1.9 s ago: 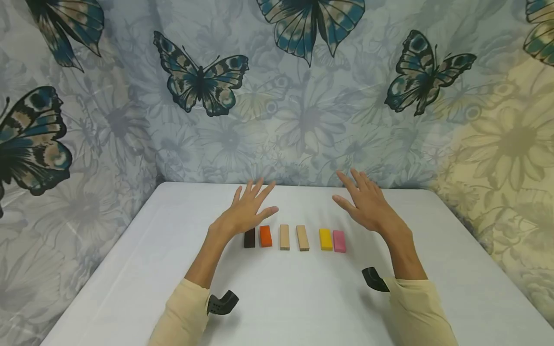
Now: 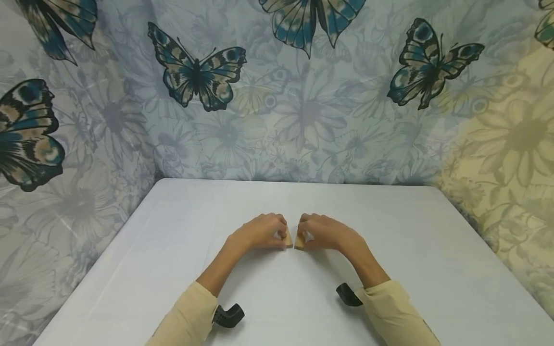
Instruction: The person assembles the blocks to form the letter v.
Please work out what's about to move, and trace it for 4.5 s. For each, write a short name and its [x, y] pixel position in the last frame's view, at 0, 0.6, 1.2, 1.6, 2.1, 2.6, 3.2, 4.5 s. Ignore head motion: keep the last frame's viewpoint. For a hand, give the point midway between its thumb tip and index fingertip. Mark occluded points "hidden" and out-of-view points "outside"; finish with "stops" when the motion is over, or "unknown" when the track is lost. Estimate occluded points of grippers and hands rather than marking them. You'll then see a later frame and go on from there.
yellow block: [326, 237] [326, 237] [326, 237] [326, 237] [326, 236] [325, 236] [316, 210] [310, 217]
right hand: [311, 244] [312, 247] [312, 246] [323, 233] [332, 239] [330, 242] [321, 215] [318, 218]

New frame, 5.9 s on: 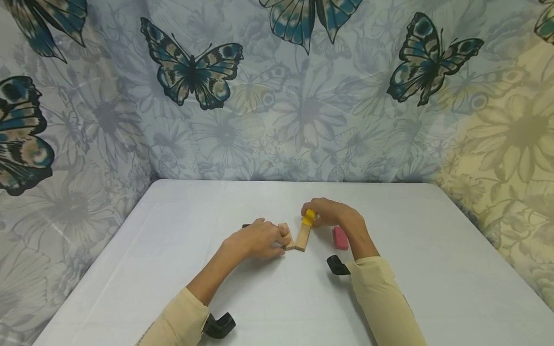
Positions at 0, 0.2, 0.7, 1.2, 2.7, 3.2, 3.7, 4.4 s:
right hand: [315, 222] [316, 222] [315, 221] [316, 221] [343, 242] stops

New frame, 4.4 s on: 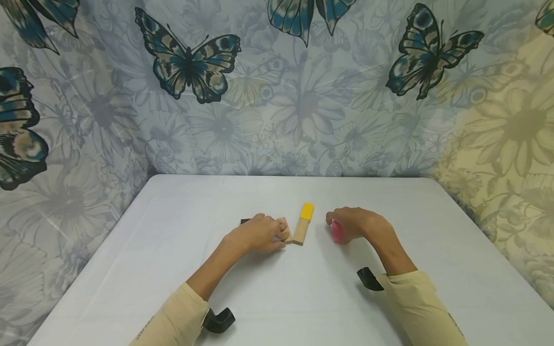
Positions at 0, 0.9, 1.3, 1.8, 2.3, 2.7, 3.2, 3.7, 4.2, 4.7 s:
pink block: [338, 232] [338, 231] [338, 231] [341, 224] [333, 211] [323, 199] [316, 190] [312, 196] stops
right hand: [345, 237] [344, 237] [343, 235] [344, 226] [339, 214] [327, 202] [321, 193] [316, 198] [318, 197] [322, 201]

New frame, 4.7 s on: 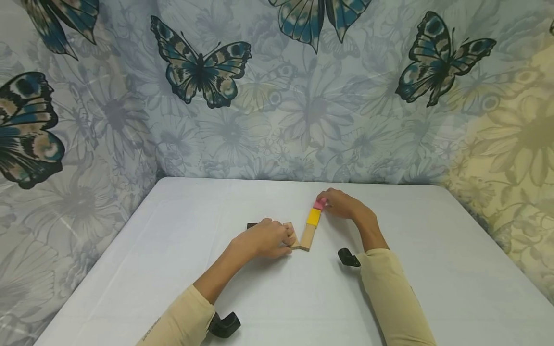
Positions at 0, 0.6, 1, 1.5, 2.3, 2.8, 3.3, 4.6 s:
left hand: [293, 253] [294, 253] [293, 253] [294, 253] [293, 253] [295, 252] [299, 244] [281, 235]

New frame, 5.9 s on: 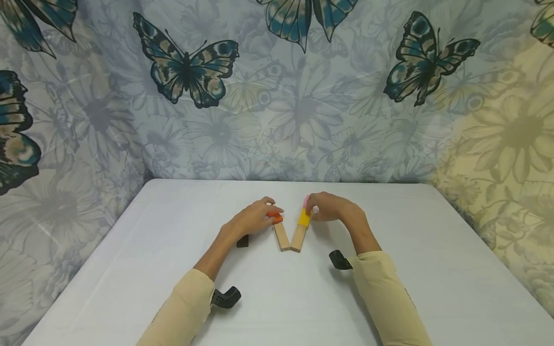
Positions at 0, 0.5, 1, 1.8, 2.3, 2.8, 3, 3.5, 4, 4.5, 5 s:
left hand: [285, 217] [287, 222] [289, 222] [288, 222] [288, 223] [287, 219] [283, 220] [257, 230] [251, 245] [252, 245] [259, 237]

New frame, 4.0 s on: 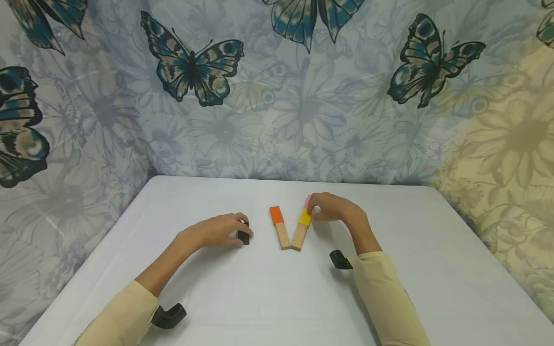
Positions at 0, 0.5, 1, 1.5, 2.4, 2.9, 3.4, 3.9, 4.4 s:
dark brown block: [243, 234] [244, 234] [250, 230] [261, 202] [270, 201] stops
left hand: [253, 243] [254, 243] [260, 235] [271, 207] [280, 202] stops

